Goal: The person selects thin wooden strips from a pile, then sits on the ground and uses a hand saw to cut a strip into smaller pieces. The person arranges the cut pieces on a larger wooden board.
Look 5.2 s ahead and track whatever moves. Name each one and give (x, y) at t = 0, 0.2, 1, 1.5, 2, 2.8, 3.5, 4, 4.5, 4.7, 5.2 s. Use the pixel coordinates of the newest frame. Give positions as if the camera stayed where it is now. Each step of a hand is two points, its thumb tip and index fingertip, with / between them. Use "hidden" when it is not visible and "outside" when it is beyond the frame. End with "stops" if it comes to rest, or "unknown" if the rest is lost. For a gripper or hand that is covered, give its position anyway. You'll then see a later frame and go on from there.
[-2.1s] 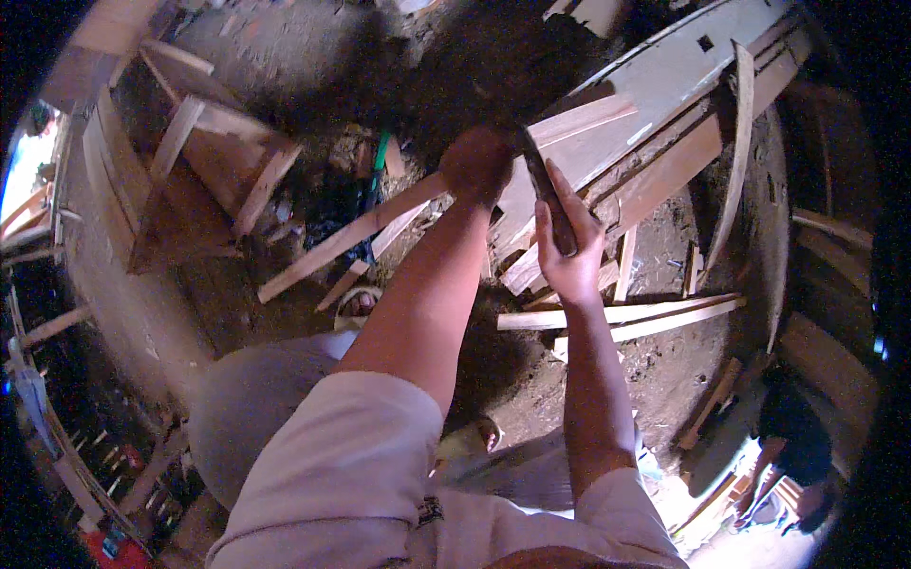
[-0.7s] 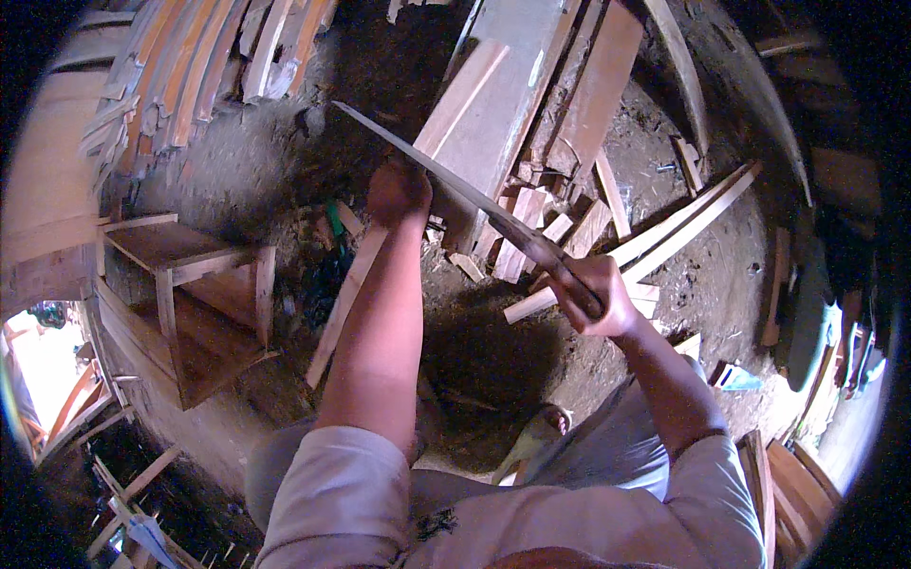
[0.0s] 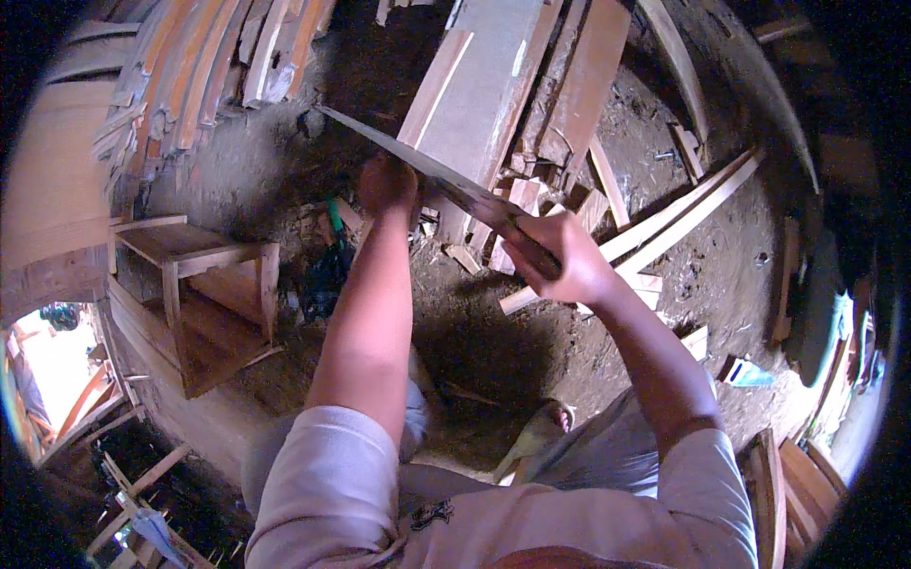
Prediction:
hand saw with wooden handle: (458, 191) (480, 192) (494, 181) (456, 216) (461, 221) (401, 189) (485, 236) (386, 183) (452, 212) (469, 228) (484, 223)
long thin wooden strip: (399, 159) (401, 163) (400, 163) (394, 178) (406, 225) (399, 231) (399, 231) (395, 226) (392, 214) (392, 216) (402, 220)
left hand: (402, 150)/(395, 159) (405, 151)/(396, 163) (401, 148)/(393, 166) (404, 166)/(400, 167) (424, 174)/(407, 176) (415, 163)/(413, 174) (410, 164)/(412, 174) (420, 175)/(407, 179) (416, 172)/(403, 177) (409, 170)/(402, 178) (422, 182)/(411, 186)
right hand: (521, 255)/(538, 254) (553, 268)/(564, 267) (561, 241)/(575, 246) (515, 301)/(535, 301) (525, 298)/(532, 291) (462, 251)/(467, 244) (557, 317)/(560, 313) (446, 246)/(458, 242) (518, 277)/(530, 280) (550, 313)/(567, 317) (562, 302)/(582, 309)

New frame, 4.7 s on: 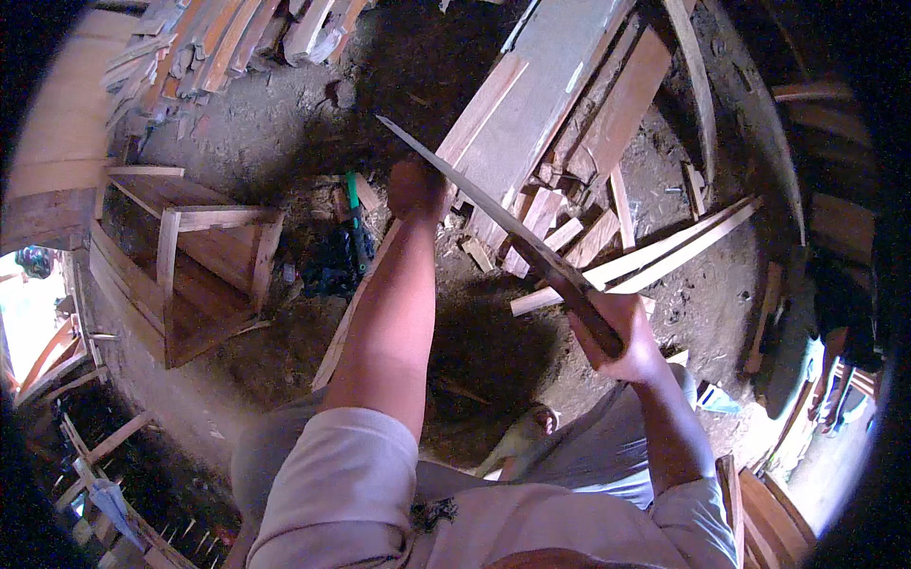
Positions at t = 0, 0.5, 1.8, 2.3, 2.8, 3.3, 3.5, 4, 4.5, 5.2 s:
hand saw with wooden handle: (512, 228) (527, 225) (502, 230) (488, 255) (488, 249) (524, 252) (518, 250) (525, 256) (524, 220) (472, 200)
long thin wooden strip: (413, 202) (420, 208) (428, 196) (403, 214) (402, 231) stops
left hand: (439, 159)/(429, 165) (447, 174)/(434, 175) (431, 210)/(410, 186) (425, 190)/(409, 178) (443, 175)/(441, 176) (443, 174)/(439, 174) (439, 174)/(437, 177) (441, 166)/(436, 169) (437, 166)/(435, 175) (449, 172)/(443, 173)
right hand: (578, 319)/(593, 325) (594, 310)/(611, 319) (539, 323)/(555, 327) (528, 345)/(539, 353) (534, 340)/(553, 358) (567, 326)/(581, 338) (566, 335)/(571, 331) (562, 339)/(570, 341) (576, 348)/(588, 358) (504, 242)/(516, 256)

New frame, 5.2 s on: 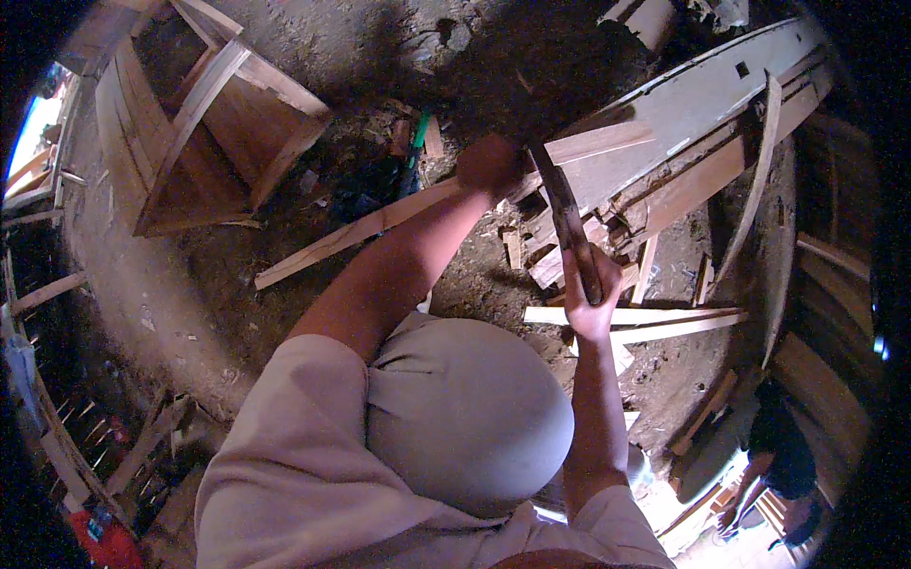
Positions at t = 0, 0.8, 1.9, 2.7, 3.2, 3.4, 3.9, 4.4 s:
hand saw with wooden handle: (558, 199) (528, 208) (546, 320) (525, 157) (527, 169) (520, 176) (540, 294) (551, 344)
long thin wooden strip: (448, 191) (478, 157) (466, 160) (456, 162) (462, 161) (459, 159) (456, 158) (454, 170)
left hand: (517, 158)/(508, 156) (493, 154)/(482, 138) (492, 141)/(472, 144) (486, 149)/(475, 132) (488, 155)/(478, 138) (491, 150)/(480, 134) (485, 145)/(476, 140) (491, 135)/(476, 142)
right hand: (570, 251)/(575, 269) (548, 328)/(557, 318) (554, 466)/(572, 464) (526, 258)/(536, 245) (533, 267)/(543, 257) (532, 290)/(544, 275) (566, 421)/(578, 419) (576, 491)/(582, 490)

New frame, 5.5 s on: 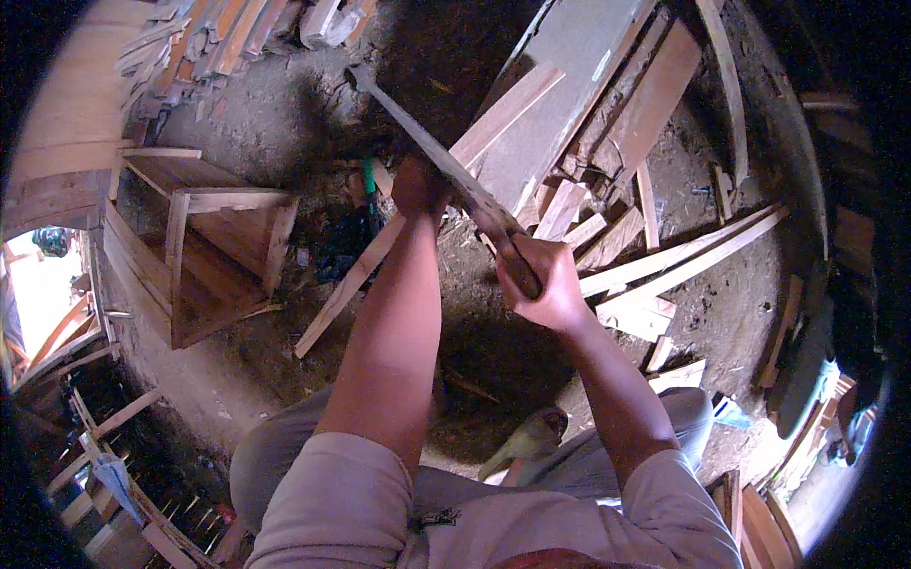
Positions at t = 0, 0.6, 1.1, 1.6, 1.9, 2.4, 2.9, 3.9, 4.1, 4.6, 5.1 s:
hand saw with wooden handle: (458, 182) (499, 229) (645, 377) (643, 228) (604, 231) (631, 296) stops
long thin wooden strip: (416, 196) (412, 189) (404, 176) (445, 144) (555, 181) (651, 244) (657, 314) (636, 299) (637, 298) (630, 284) (670, 299)
left hand: (444, 166)/(428, 160) (436, 160)/(425, 149) (412, 148)/(406, 156) (438, 86)/(434, 119) (585, 108)/(565, 186) (672, 199)/(638, 257) (686, 322)/(655, 295) (660, 310)/(623, 292) (661, 312)/(621, 294) (655, 300)/(614, 278) (689, 316)/(650, 289)
right hand: (506, 273)/(515, 263) (564, 351)/(569, 330) (662, 491)/(675, 490) (595, 329)/(618, 288) (549, 316)/(549, 292) (741, 338)/(796, 319) (718, 310)/(753, 290) (688, 306)/(715, 304) (685, 306)/(712, 304) (676, 298)/(706, 290) (715, 314)/(754, 300)

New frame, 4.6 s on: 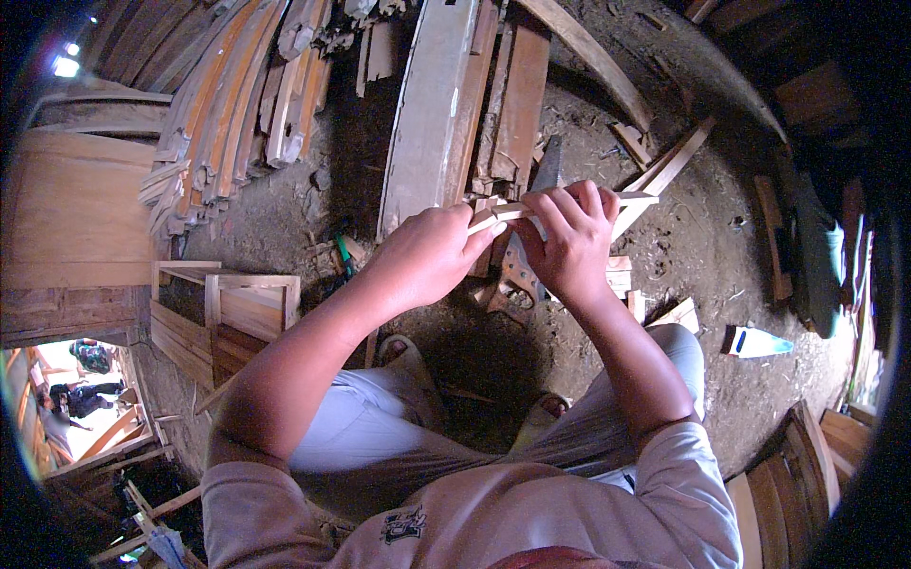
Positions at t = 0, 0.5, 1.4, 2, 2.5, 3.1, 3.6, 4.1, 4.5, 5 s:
long thin wooden strip: (470, 228) (465, 211) (466, 197) (477, 205) (455, 183) (322, 243) (474, 276) (479, 239) stops
short wide wooden board: (615, 276) (615, 276) (615, 276) (615, 276) (615, 276) (615, 276) (615, 276) (615, 276) (606, 277) (633, 252)
short wooden board with dark grain: (678, 314) (678, 314) (678, 314) (678, 314) (678, 314) (678, 314) (678, 314) (672, 331) (665, 324) (712, 347)
left hand: (491, 228)/(468, 232) (493, 218)/(456, 215) (502, 210)/(461, 166) (504, 216)/(489, 191) (452, 202)/(424, 168) (237, 246)/(236, 172) (358, 219)/(353, 188) (547, 326)/(553, 314) (581, 282)/(593, 261) (631, 305)/(624, 264)
right hand: (520, 222)/(531, 201) (531, 208)/(543, 176) (482, 231)/(485, 174) (465, 246)/(486, 202) (446, 277)/(443, 252) (333, 281)/(355, 256) (483, 215)/(504, 214) (640, 340)/(675, 355) (630, 335)/(675, 340) (701, 368)/(702, 363)

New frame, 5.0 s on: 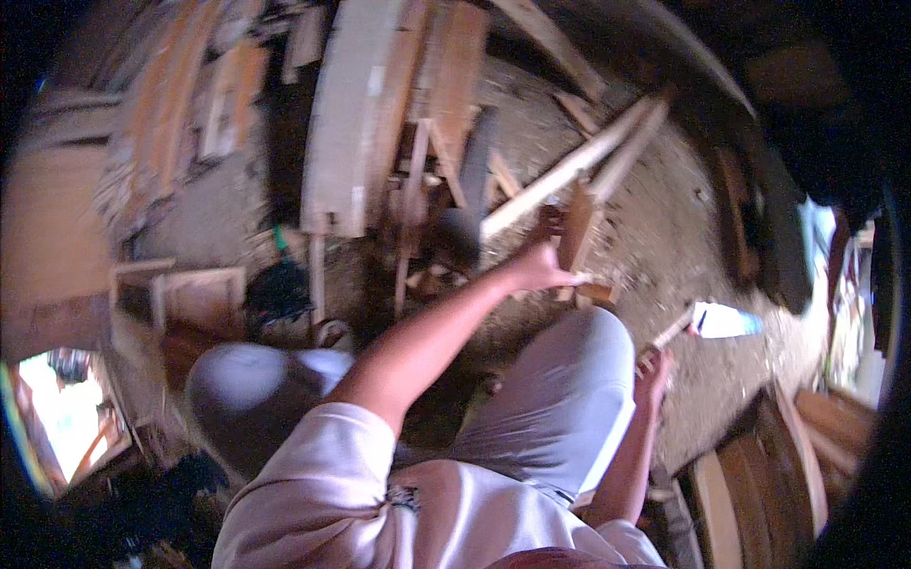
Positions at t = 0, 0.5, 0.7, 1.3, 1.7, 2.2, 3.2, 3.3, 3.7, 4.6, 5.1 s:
short wide wooden board: (576, 230) (223, 26) (92, 192) (101, 325) (115, 307) (107, 324) (109, 320) (109, 319) (110, 318) (99, 307) (121, 281)
short wooden board with dark grain: (669, 331) (755, 302) (775, 255) hidden hidden (130, 31) (123, 290) (130, 290) (135, 300) (146, 297) (144, 294)
left hand: (576, 286)/(570, 242) (260, 105)/(236, 48) (113, 206)/(103, 177) (129, 316)/(109, 340) (141, 310)/(114, 326) (141, 316)/(122, 344) (144, 315)/(129, 347) (143, 314)/(128, 347) (148, 314)/(128, 346) (116, 329)/(117, 333) (113, 294)/(114, 292)
right hand: (657, 353)/(659, 347) (730, 310)/(734, 293) (747, 278)/(746, 250) unknown

